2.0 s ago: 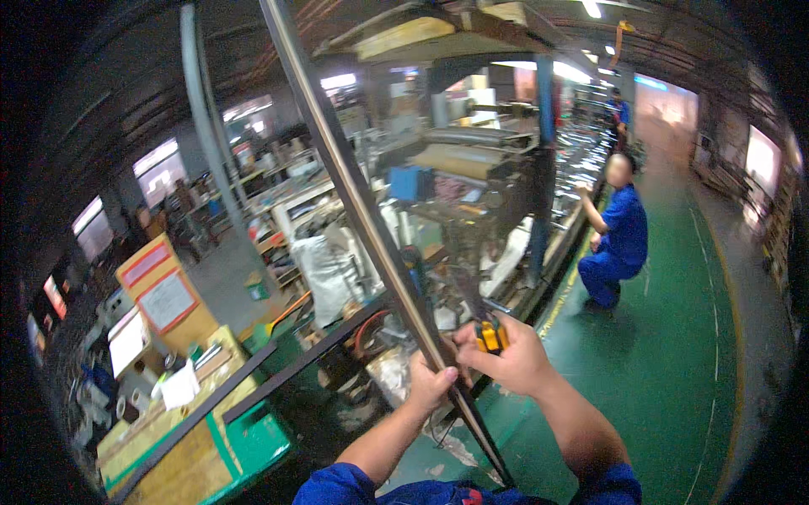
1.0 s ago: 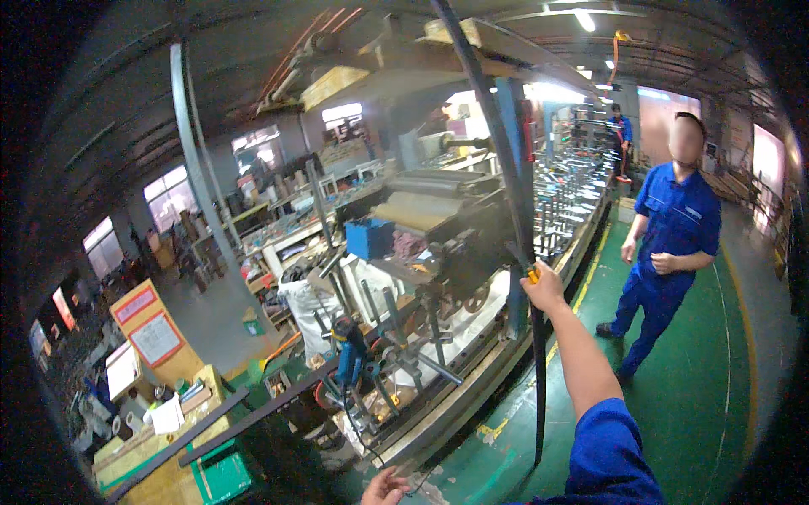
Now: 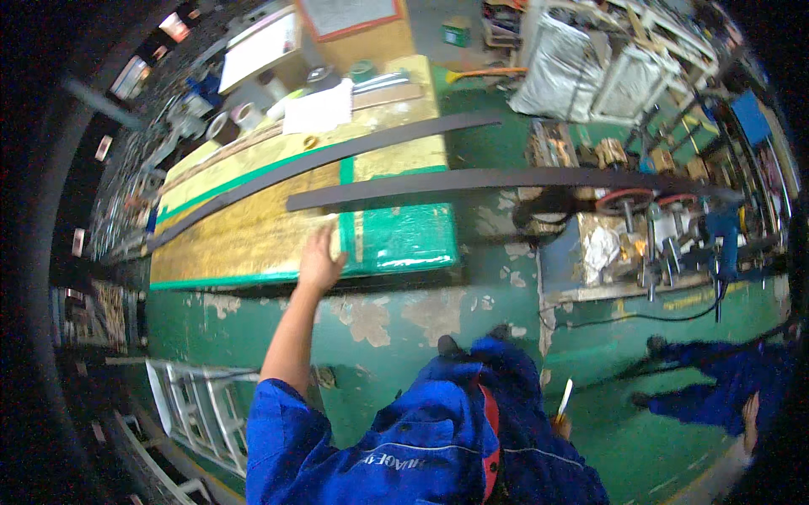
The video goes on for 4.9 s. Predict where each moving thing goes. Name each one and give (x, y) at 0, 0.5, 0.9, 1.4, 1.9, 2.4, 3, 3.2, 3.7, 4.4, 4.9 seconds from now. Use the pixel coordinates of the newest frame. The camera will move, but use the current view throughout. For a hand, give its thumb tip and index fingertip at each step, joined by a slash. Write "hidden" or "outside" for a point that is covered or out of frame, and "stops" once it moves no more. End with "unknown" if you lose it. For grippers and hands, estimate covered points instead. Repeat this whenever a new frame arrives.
yellow utility knife: (561, 413) (495, 372) (412, 360) (407, 363) (399, 373) (466, 401) (505, 347) (521, 319) (578, 279) (576, 292) (567, 299)
long dark-wrapped trim strip: (506, 178) (454, 180) (391, 136) (371, 131) (401, 150) (544, 175) (577, 196) (581, 195) (579, 199) (559, 202) (515, 206)
left hand: (346, 256)/(332, 225) (286, 213)/(294, 188) (258, 212)/(263, 185) (252, 215)/(251, 190) (293, 206)/(301, 179) (330, 214)/(327, 195) (345, 232)/(338, 212) (360, 231)/(350, 211) (466, 220)/(451, 201) (425, 228)/(410, 211) (393, 229)/(393, 203)
right hand: (554, 412)/(554, 416) (478, 372)/(482, 371) (393, 363)/(398, 358) (396, 362)/(398, 363) (392, 371)/(394, 370) (449, 392)/(456, 398) (487, 342)/(496, 348) (502, 320)/(513, 324) (558, 276)/(567, 277) (559, 286)/(567, 291) (548, 291)/(559, 297)

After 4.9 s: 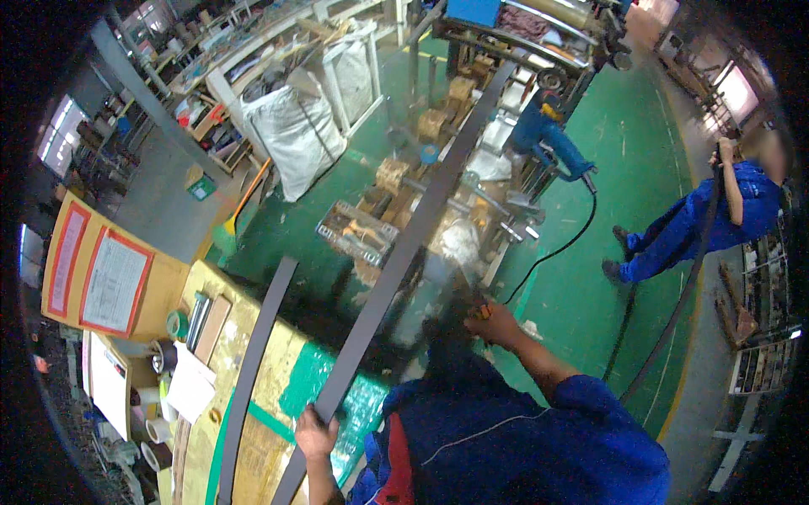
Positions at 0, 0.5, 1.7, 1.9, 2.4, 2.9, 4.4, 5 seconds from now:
yellow utility knife: (483, 311) (483, 308) (476, 272) (466, 228) (473, 147) (471, 135) (428, 187) (424, 217)
long dark-wrapped trim strip: (377, 307) (361, 332) (374, 303) (378, 302) (391, 308) (391, 307) (368, 354) (356, 377)
left hand: (335, 418)/(312, 405) (357, 367)/(350, 346) (353, 373)/(330, 362) (359, 378)/(333, 380) (361, 409)/(335, 409) (364, 391)/(340, 387) (332, 448)/(313, 446) (323, 466)/(308, 469)
right hand: (466, 324)/(476, 315) (467, 320)/(474, 313) (462, 283)/(472, 286) (458, 236)/(466, 234) (476, 161)/(484, 149) (482, 143)/(485, 141) (445, 199)/(446, 194) (443, 225)/(442, 218)

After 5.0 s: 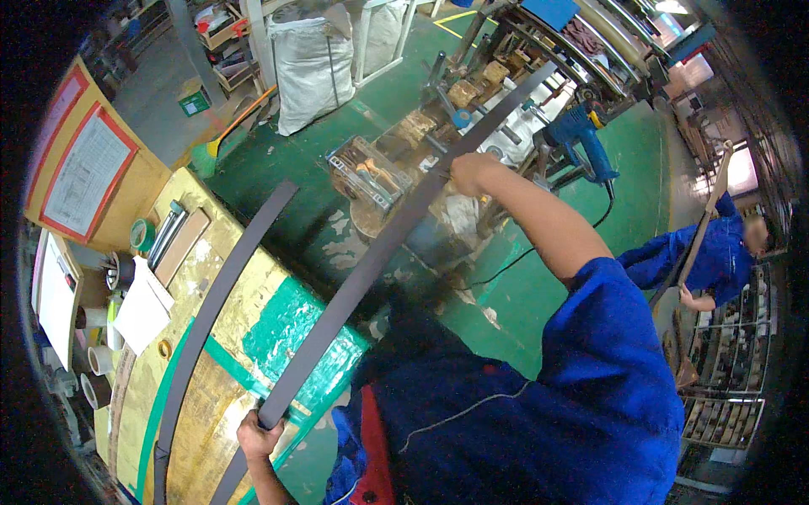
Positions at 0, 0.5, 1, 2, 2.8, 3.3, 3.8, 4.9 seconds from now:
yellow utility knife: (451, 173) (439, 197) (421, 263) (318, 361) stops
long dark-wrapped trim strip: (329, 326) (310, 342) (296, 367) (364, 400) (494, 375) (472, 432) outside outside
left hand: (279, 421)/(262, 423) (265, 435)/(250, 433) (249, 462)/(238, 453) (225, 493)/(224, 490) outside outside outside outside
right hand: (464, 187)/(462, 181) (448, 212)/(448, 205) (423, 274)/(427, 266) (450, 368)/(423, 327) (617, 327)/(605, 306) (588, 320)/(574, 313) (538, 335)/(546, 313) (499, 418)/(500, 400)

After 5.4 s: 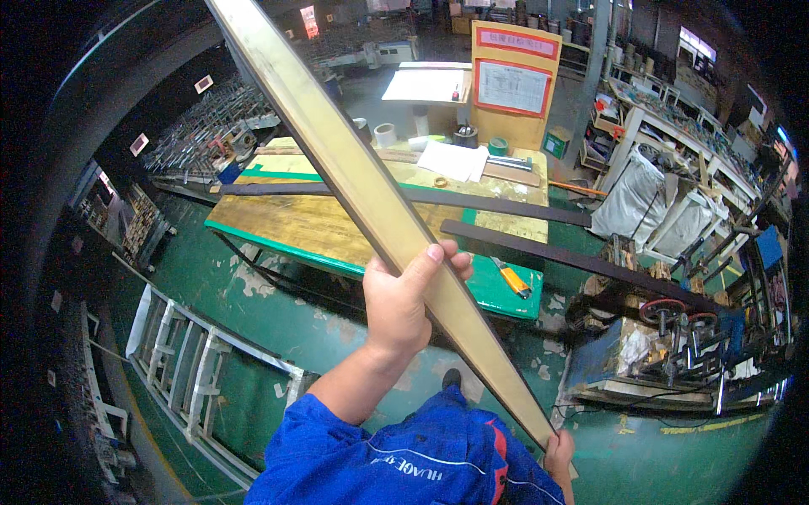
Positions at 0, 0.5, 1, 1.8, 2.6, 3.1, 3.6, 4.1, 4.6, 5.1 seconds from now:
long dark-wrapped trim strip: (398, 240) (410, 245) (434, 246) (478, 284) (484, 277) (486, 265) (697, 340) hidden hidden (754, 400)
left hand: (437, 245)/(441, 245) (461, 276)/(461, 274) (461, 243)/(467, 244) (429, 186)/(438, 187) (433, 175)/(429, 171) (446, 174)/(441, 173) (562, 101)/(560, 74) (639, 212)/(636, 186) (625, 245)/(617, 230) (528, 291)/(522, 269)
right hand: (551, 437)/(555, 436) (552, 434)/(558, 424) (551, 428)/(563, 426) (585, 452)/(590, 451) (590, 440)/(591, 442) (576, 440)/(594, 430) (663, 394)/(686, 392) unknown

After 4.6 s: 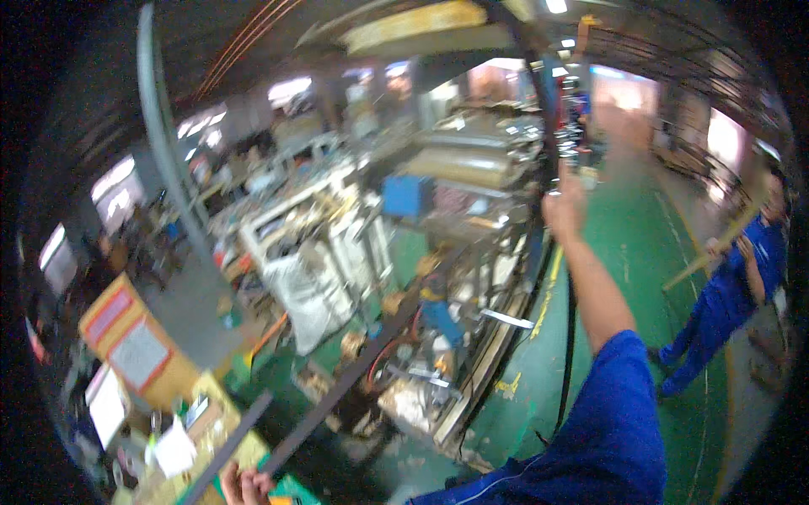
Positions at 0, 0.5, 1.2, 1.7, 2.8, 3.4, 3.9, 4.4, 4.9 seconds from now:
yellow utility knife: (281, 501) (281, 501) (281, 501) outside (355, 457) (370, 480) (386, 462) (399, 367) (399, 350)
long dark-wrapped trim strip: (560, 215) (541, 316) (530, 282) stops
long dark-wrapped trim strip: (348, 379) (348, 379) (342, 423) (361, 428) outside outside (338, 459) (343, 464) (340, 476)
left hand: (242, 475)/(234, 461) outside outside outside outside/(261, 491) outside/(259, 496) outside/(257, 502) outside outside
right hand: (556, 196)/(565, 162) (543, 292)/(554, 273) outside/(288, 500) outside (348, 462)/(359, 463) (354, 486)/(364, 482) (371, 466)/(382, 463) (396, 378)/(397, 361) (395, 357)/(396, 350)

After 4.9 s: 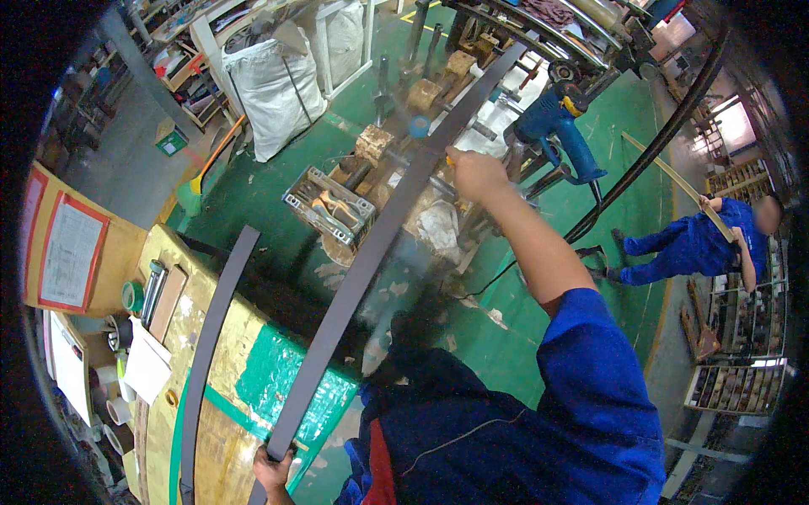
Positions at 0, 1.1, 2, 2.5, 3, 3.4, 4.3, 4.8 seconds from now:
yellow utility knife: (451, 158) hidden (412, 291) (312, 380) (275, 379) (275, 379) (275, 379) hidden
long dark-wrapped trim strip: (336, 322) (310, 363) (275, 390) (259, 408) (298, 430) (403, 425) outside outside
left hand: (291, 455)/(270, 446) (271, 480)/(255, 477) (265, 458)/(250, 449) (240, 483)/(233, 491) outside outside outside outside
right hand: (459, 168)/(455, 159) (412, 210)/(409, 202) (400, 300)/(407, 293) (299, 411)/(294, 393) (314, 462)/(307, 455) (466, 494)/(448, 488) (446, 480)/(433, 460) (479, 441)/(467, 422)

